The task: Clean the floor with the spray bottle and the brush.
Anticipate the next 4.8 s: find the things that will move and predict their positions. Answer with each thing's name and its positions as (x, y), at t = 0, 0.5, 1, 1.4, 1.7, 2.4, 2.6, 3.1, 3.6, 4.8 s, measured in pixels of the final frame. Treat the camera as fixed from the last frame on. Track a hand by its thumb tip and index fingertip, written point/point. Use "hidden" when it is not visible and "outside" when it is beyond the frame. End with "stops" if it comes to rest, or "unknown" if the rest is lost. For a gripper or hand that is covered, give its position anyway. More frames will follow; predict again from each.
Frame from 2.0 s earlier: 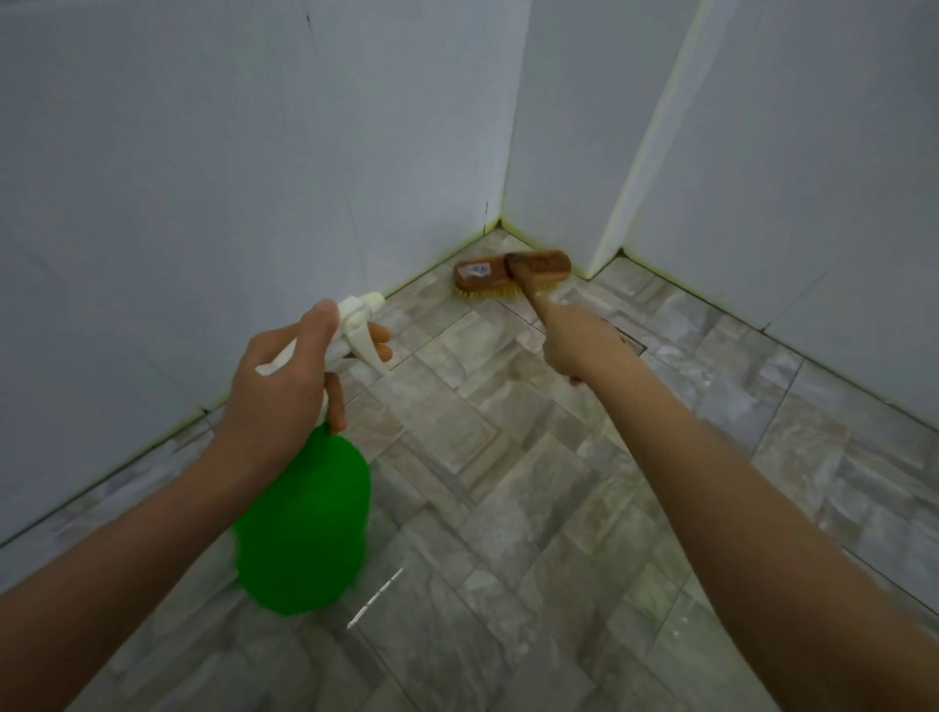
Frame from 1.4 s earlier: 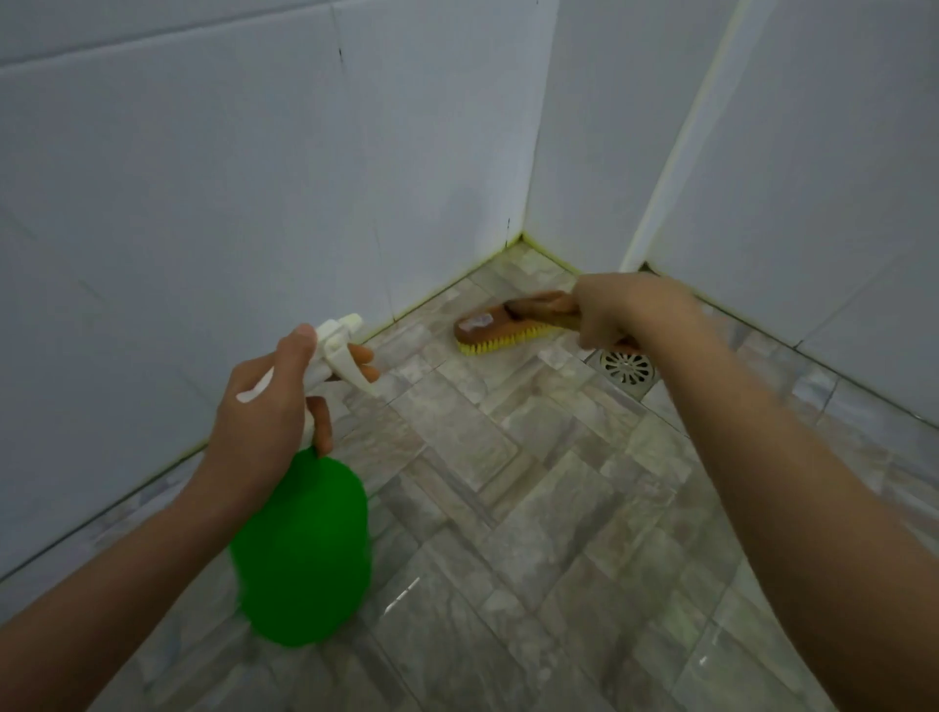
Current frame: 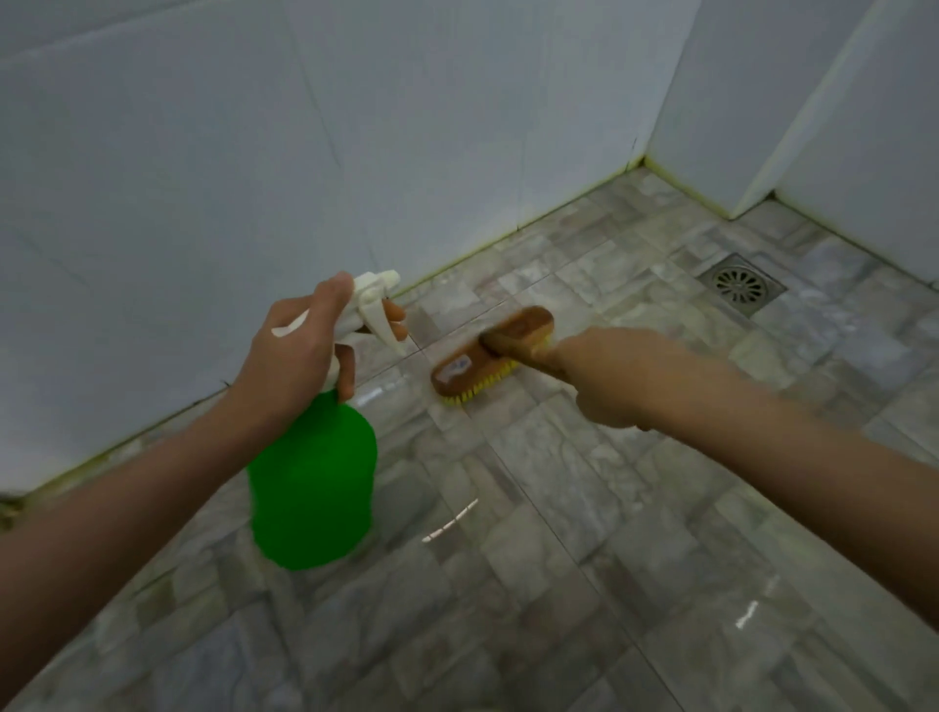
green spray bottle: (315, 458) (373, 486) (462, 442) (511, 457) (568, 459) (699, 529) (760, 565) (857, 630) (821, 580) (353, 466)
wooden scrub brush with yellow bristles: (499, 348) (595, 371) (722, 402) (767, 428) (836, 525) outside outside outside outside (521, 446)
left hand: (342, 273)/(394, 320) (426, 303)/(470, 347) (523, 262)/(557, 315) (585, 287)/(617, 337) (653, 297)/(685, 348) (849, 372)/(848, 431) (926, 410)/outside outside outside (388, 274)/(441, 318)
right hand: (593, 371)/(504, 328) (679, 460)/(627, 374) (775, 471)/(724, 381) (829, 542)/(787, 429) (938, 652)/(866, 494) outside outside outside outside (622, 529)/(553, 459)

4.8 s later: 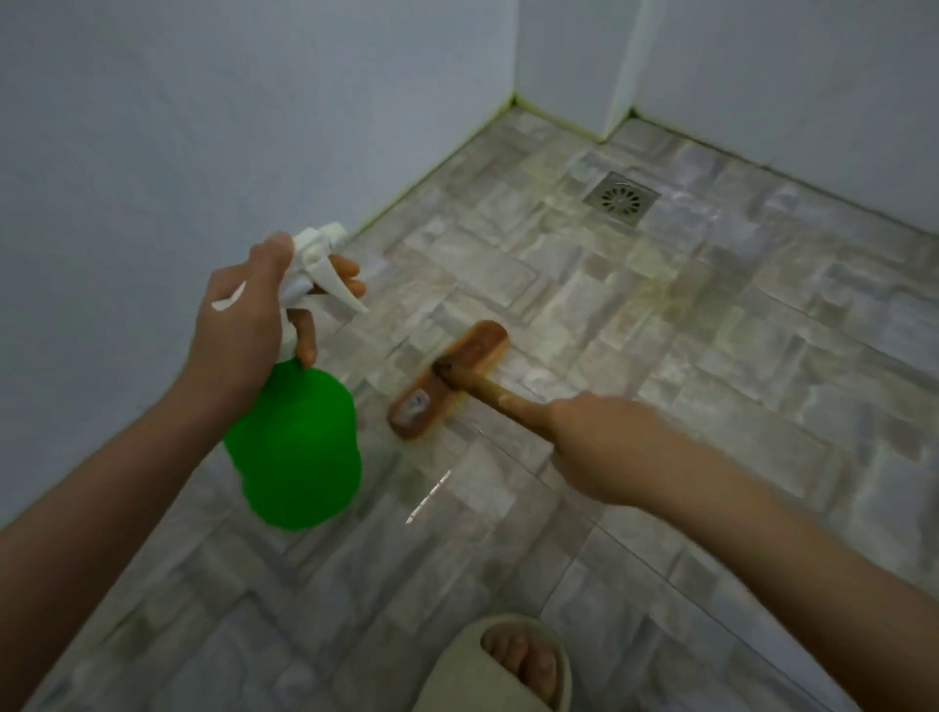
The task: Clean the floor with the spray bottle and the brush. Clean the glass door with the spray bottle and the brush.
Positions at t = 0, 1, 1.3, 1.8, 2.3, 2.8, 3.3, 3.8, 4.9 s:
green spray bottle: (295, 424) (217, 440) (297, 398) (428, 339) (465, 329) (600, 204) hidden hidden hidden
wooden scrub brush with yellow bristles: (455, 376) (417, 271) (544, 309) (642, 222) (664, 169) (765, 129) hidden hidden hidden
left hand: (280, 232)/(346, 267) (168, 255)/(246, 279) (271, 230)/(340, 260) (434, 181)/(482, 223) (472, 168)/(466, 223) (610, 43)/(605, 92) unknown
right hand: (557, 421)/(487, 380) (476, 302)/(420, 263) (623, 348)/(547, 294) (684, 273)/(640, 213) (689, 212)/(667, 160) (814, 251)/(815, 187) unknown

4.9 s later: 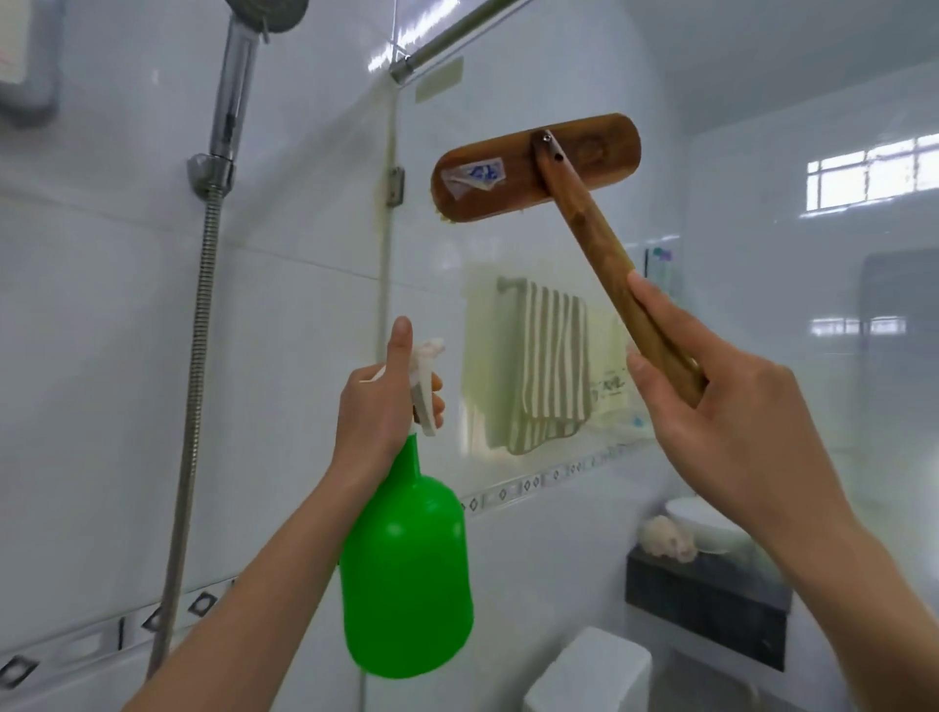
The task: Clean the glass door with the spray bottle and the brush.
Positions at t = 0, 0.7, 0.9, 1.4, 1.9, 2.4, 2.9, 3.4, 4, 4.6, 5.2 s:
green spray bottle: (406, 543) (392, 553) (388, 551) (355, 604) (358, 653) (474, 681) (536, 605) (537, 549) (460, 507) (380, 496) (290, 481)
wooden scrub brush with yellow bristles: (558, 176) (519, 198) (528, 189) (599, 441) (727, 352) (921, 344) (938, 312) (894, 246) outside (549, 265) (436, 183)
left hand: (402, 318)/(443, 389) (393, 346)/(429, 412) (390, 347)/(430, 406) (379, 403)/(425, 442) (402, 404)/(449, 429) (512, 407)/(565, 447) (550, 348)/(599, 382) (525, 319)/(572, 352) (491, 301)/(511, 326) (385, 316)/(405, 330) (300, 314)/(316, 325)
right hand: (629, 357)/(640, 264) (593, 363)/(598, 277) (601, 366)/(610, 279) (553, 645)/(586, 562) (671, 539)/(724, 457) (887, 632)/outside (937, 599)/outside (865, 477)/outside (822, 175)/(852, 29) (568, 402)/(581, 317) (481, 277)/(469, 223)

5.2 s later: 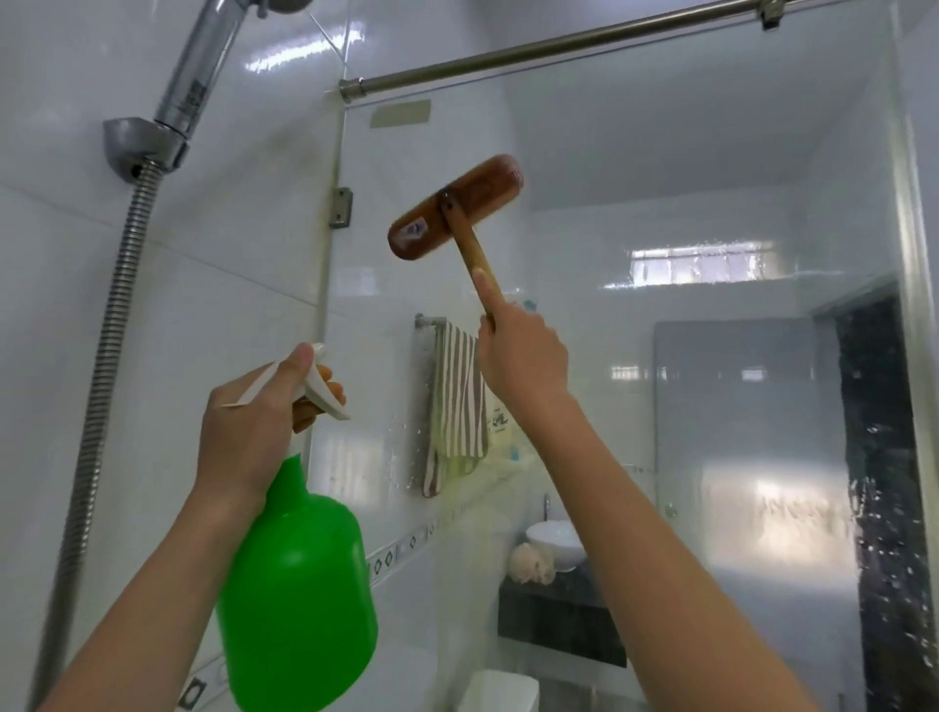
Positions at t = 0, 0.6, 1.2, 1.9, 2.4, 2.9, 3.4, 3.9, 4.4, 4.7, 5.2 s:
green spray bottle: (296, 562) (259, 591) (246, 674) outside outside outside outside outside outside outside outside
wooden scrub brush with yellow bristles: (458, 219) (399, 371) (406, 363) (512, 429) (573, 361) (464, 499) (457, 585) (435, 599) (467, 549) (553, 480) (548, 447)
left hand: (307, 344)/(330, 359) (267, 363)/(296, 380) (269, 409)/(294, 420) (314, 461)/(345, 479) (364, 484)/(390, 499) (294, 530)/(322, 543) (220, 567)/(254, 574) (228, 621)/(260, 626) (303, 646)/(339, 674) (333, 629)/(349, 686) (396, 662)/outside
right hand: (495, 318)/(482, 264) (449, 486)/(440, 422) (451, 500)/(446, 427) (544, 574)/(541, 513) (563, 505)/(581, 443) (494, 689)/(507, 597) outside outside outside/(528, 655) (594, 673)/(604, 596) (577, 591)/(597, 523)

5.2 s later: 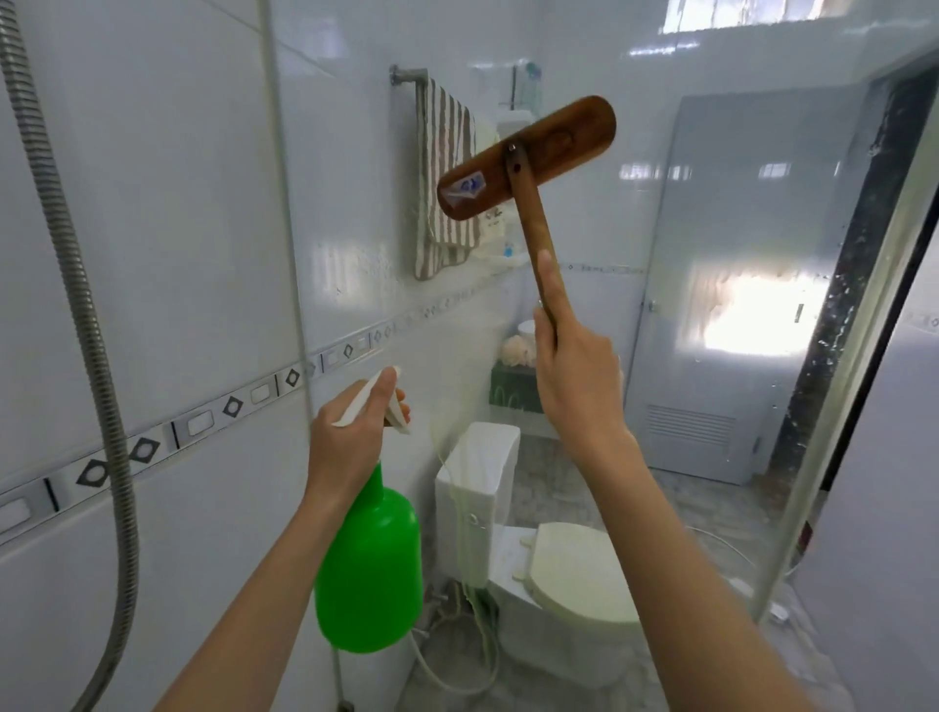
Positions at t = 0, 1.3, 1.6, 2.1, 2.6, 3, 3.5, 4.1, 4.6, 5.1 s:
green spray bottle: (370, 542) (486, 571) (486, 599) (396, 628) (312, 620) (328, 625) (368, 620) (340, 603) (289, 643) outside
wooden scrub brush with yellow bristles: (522, 173) (764, 343) (706, 469) (562, 490) (409, 389) (552, 400) (576, 390) (432, 225) (403, 317) (436, 452)
left hand: (387, 366)/(405, 405) (520, 407)/(532, 447) (507, 431)/(526, 458) (416, 455)/(435, 489) (323, 452)/(343, 486) (337, 459)/(359, 482) (377, 451)/(398, 475) (329, 436)/(354, 453) (286, 468)/(312, 484) (313, 547)/(337, 566)
right hand: (541, 310)/(564, 247) (733, 489)/(771, 441) (706, 605)/(732, 555) (606, 631)/(604, 564) (466, 496)/(449, 446) (581, 525)/(586, 477) (616, 522)/(617, 475) (474, 348)/(479, 301) (460, 438)/(453, 388) (506, 574)/(494, 513)

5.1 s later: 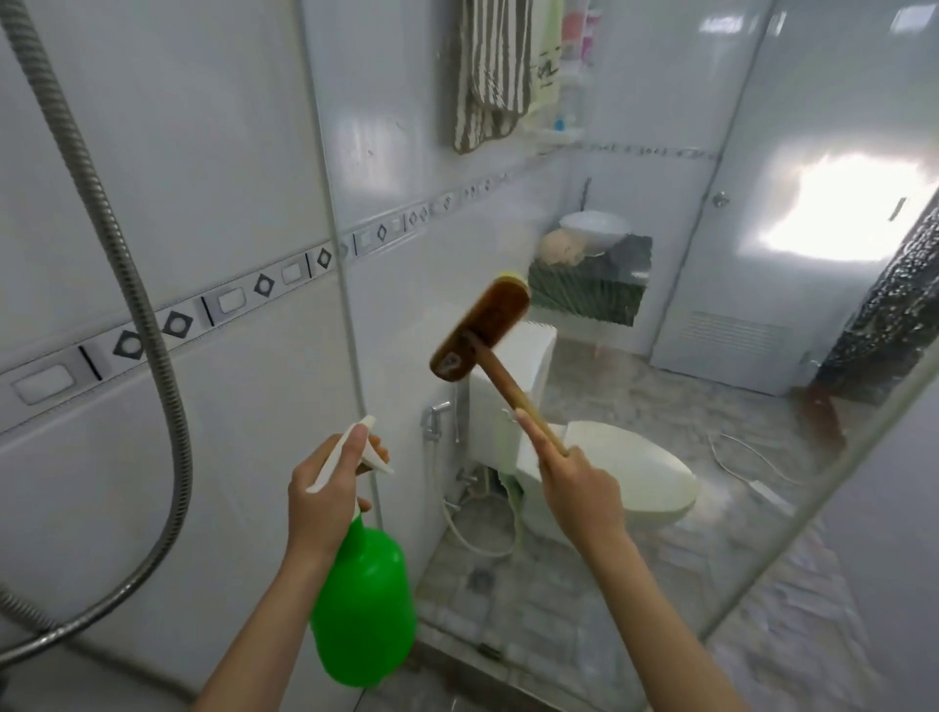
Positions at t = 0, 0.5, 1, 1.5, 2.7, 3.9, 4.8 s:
green spray bottle: (362, 581) (381, 618) (449, 649) (551, 669) (525, 624) (494, 647) (441, 679)
wooden scrub brush with yellow bristles: (480, 344) (473, 368) (517, 417) (717, 470) (665, 500) (589, 569) (498, 560)
left hand: (357, 429)/(380, 448) (365, 466)/(390, 482) (446, 490)/(463, 509) (540, 500)/(560, 519) (559, 535)/(565, 533) (504, 574)/(514, 585) (414, 621)/(433, 613)
right hand: (547, 465)/(539, 408) (559, 470)/(535, 417) (605, 521)/(579, 472) (773, 617)/(763, 565) (652, 561)/(682, 531) (592, 607)/(610, 592) (519, 596)/(523, 594)

